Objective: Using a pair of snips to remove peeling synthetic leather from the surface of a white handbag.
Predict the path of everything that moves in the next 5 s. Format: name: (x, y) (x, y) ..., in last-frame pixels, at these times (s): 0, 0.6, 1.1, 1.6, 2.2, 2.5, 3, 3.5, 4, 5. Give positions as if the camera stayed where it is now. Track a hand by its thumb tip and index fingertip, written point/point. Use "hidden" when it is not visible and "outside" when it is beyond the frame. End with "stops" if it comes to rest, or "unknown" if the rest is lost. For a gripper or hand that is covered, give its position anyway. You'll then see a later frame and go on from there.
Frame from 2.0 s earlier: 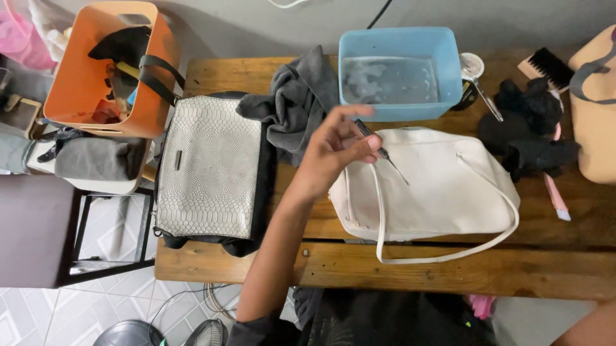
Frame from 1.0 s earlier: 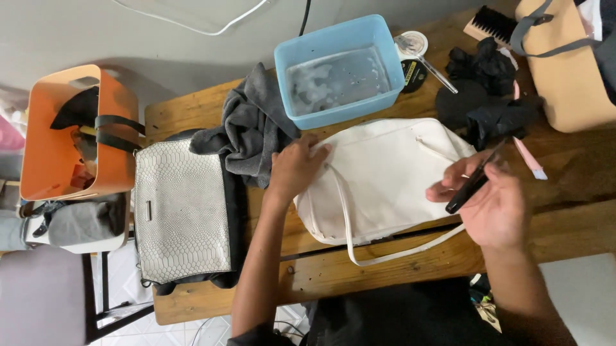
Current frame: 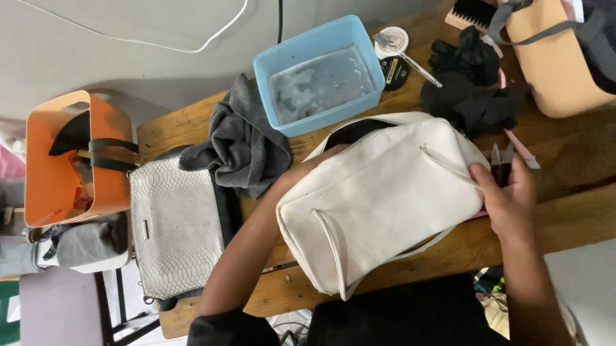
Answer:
white handbag: (380, 200) (360, 200) (360, 178) (346, 159) (347, 158) (349, 158) (348, 159) (346, 156) (365, 163) (387, 153)
black thread snips: (501, 170) (485, 90) (456, 90) (416, 107) (418, 107) (424, 106) (429, 114) (433, 110) (444, 126) (467, 162)
left hand: (367, 153)/(390, 158) (353, 130)/(389, 133) (358, 97)/(348, 116) (342, 93)/(361, 109) (344, 97)/(358, 111) (345, 98)/(365, 111) (349, 102)/(367, 113) (348, 102)/(344, 126) (359, 128)/(387, 142) (373, 159)/(391, 138)
right hand: (477, 164)/(487, 146) (499, 97)/(471, 76) (442, 113)/(427, 64) (410, 131)/(415, 78) (413, 131)/(415, 83) (418, 132)/(428, 76) (422, 135)/(434, 89) (426, 130)/(439, 57) (415, 155)/(416, 89) (453, 181)/(478, 131)

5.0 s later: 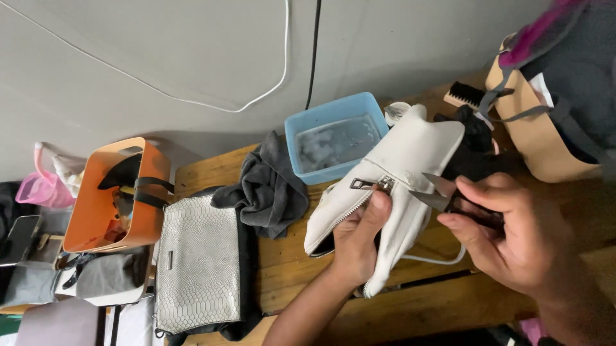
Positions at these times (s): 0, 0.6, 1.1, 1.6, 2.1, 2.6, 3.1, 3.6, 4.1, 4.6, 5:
white handbag: (390, 192) (372, 188) (360, 180) (359, 181) (358, 181) (356, 180) (360, 182) (367, 186) (366, 185) (367, 186) (370, 188)
black thread snips: (456, 204) (427, 193) (416, 176) (420, 186) (434, 193) (424, 182) (422, 183) (434, 189) (430, 188) (433, 187) (435, 189)
left hand: (379, 196)/(393, 181) (367, 191)/(388, 182) (357, 185)/(378, 176) (359, 186)/(386, 175) (355, 187)/(375, 197) (351, 186)/(374, 191) (357, 189)/(378, 196) (364, 193)/(382, 188) (361, 193)/(378, 184) (360, 191)/(377, 182) (365, 199)/(380, 190)
right hand: (446, 219)/(463, 180) (418, 208)/(434, 175) (405, 193)/(423, 156) (408, 201)/(428, 177) (422, 203)/(446, 179) (411, 194)/(435, 174) (411, 200)/(433, 170) (421, 204)/(452, 177) (417, 198)/(441, 177) (423, 200)/(445, 172) (425, 196)/(444, 177)

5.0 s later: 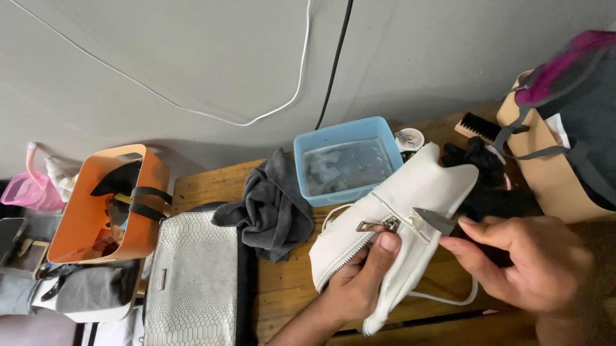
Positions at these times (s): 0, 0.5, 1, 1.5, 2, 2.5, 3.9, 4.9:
white handbag: (395, 228) (388, 221) (392, 230) (388, 224) (377, 229) (433, 292) (381, 239) (382, 237)
black thread snips: (460, 232) (452, 224) (452, 228) (449, 216) (443, 247) (587, 340) (456, 273) (447, 267)
left hand: (390, 241)/(404, 231) (382, 230)/(399, 218) (393, 239)/(419, 220) (385, 228)/(409, 207) (375, 260)/(390, 232) (417, 334)/(430, 291) (395, 271)/(401, 262) (394, 268)/(402, 259)
right hand: (449, 238)/(470, 220) (442, 241)/(462, 214) (443, 244)/(469, 217) (440, 230)/(460, 210) (434, 265)/(455, 227) (559, 316)/(571, 323) (451, 295)/(475, 264) (449, 279)/(463, 275)

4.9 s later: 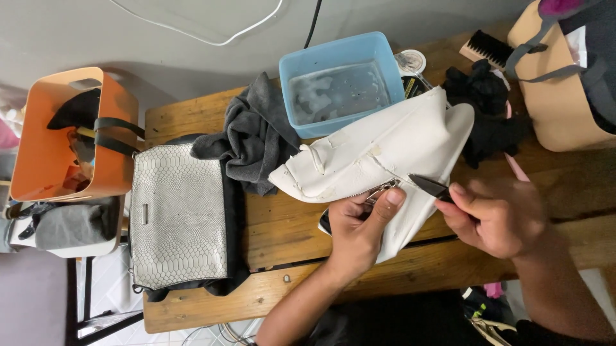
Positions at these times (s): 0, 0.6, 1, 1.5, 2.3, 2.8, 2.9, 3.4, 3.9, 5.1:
white handbag: (385, 161) (384, 162) (384, 160) (384, 161) (386, 161) (395, 174) (397, 179) (407, 193) (415, 204) (378, 196)
black thread snips: (446, 194) (445, 194) (463, 192) (446, 195) (445, 194) (466, 202) (460, 206) (461, 231) (555, 248) (446, 133)
left hand: (397, 194)/(405, 185) (397, 193)/(406, 177) (397, 192)/(408, 185) (398, 192)/(407, 176) (400, 193)/(412, 178) (423, 215)/(422, 184) (426, 231)/(424, 194) (430, 230)/(433, 190) (446, 257)/(446, 213) (327, 195)/(355, 200)
right hand: (447, 205)/(462, 201) (445, 208)/(458, 197) (458, 202)/(462, 192) (445, 207)/(462, 196) (445, 206)/(458, 194) (464, 215)/(487, 213) (462, 223)/(473, 195) (457, 249)/(477, 233) (539, 247)/(555, 276) (437, 139)/(432, 134)

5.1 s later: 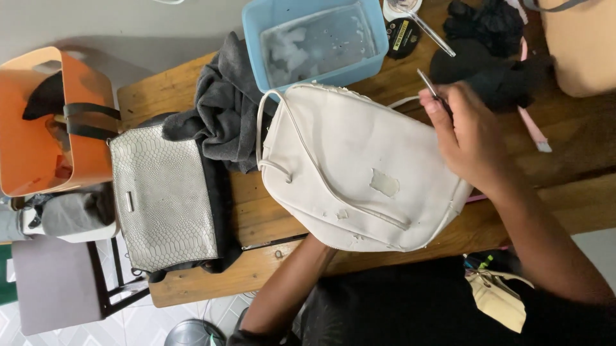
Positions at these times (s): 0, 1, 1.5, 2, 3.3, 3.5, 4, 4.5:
white handbag: (364, 171) (401, 214) (369, 199) (381, 195) (367, 182) stops
black thread snips: (436, 96) (384, 138) (420, 176) (403, 188) (358, 178) (359, 178) (350, 180) (357, 178)
left hand: (312, 172)/(345, 172) (293, 145)/(364, 155) (271, 166)/(337, 173) (302, 180)/(328, 185) (296, 157)/(311, 165) (296, 156)/(300, 169) (294, 156)/(294, 170) (297, 156)/(286, 167)
right hand: (426, 105)/(420, 98) (373, 153)/(361, 131) (414, 185)/(402, 158) (410, 206)/(399, 173) (360, 186)/(354, 167) (363, 190)/(355, 168) (353, 190)/(346, 171) (362, 191)/(351, 169)

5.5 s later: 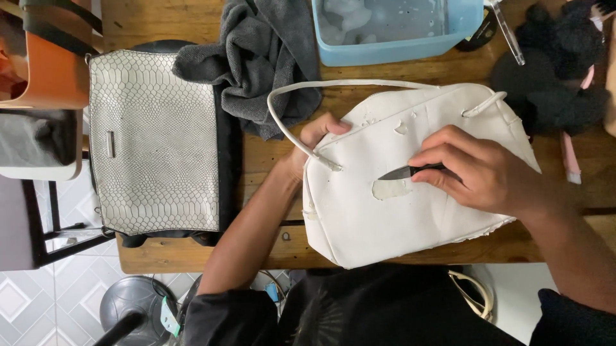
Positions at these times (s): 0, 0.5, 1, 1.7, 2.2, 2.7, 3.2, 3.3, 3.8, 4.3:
white handbag: (416, 174) (416, 176) (418, 177) (419, 179) (419, 177) (435, 205) (431, 200) (431, 197) stops
black thread snips: (416, 172) (410, 174) (418, 175) (409, 178) (445, 198) (462, 244) (460, 243) (459, 239) (455, 227) (460, 238)
left hand: (344, 127)/(358, 142) (344, 126)/(359, 143) (345, 130)/(342, 146) (346, 128)/(354, 144) (344, 131)/(356, 144) (336, 176)/(372, 177) (323, 195)/(322, 205) (323, 195)/(326, 203) (325, 190)/(348, 185) (325, 190)/(354, 179)
right hand: (417, 183)/(415, 162) (412, 186)/(408, 163) (422, 189)/(416, 165) (411, 185)/(417, 168) (441, 213)/(459, 186) (446, 246)/(468, 237) (443, 246)/(469, 244) (443, 243)/(469, 247) (442, 234)/(466, 235) (446, 244)/(475, 244)

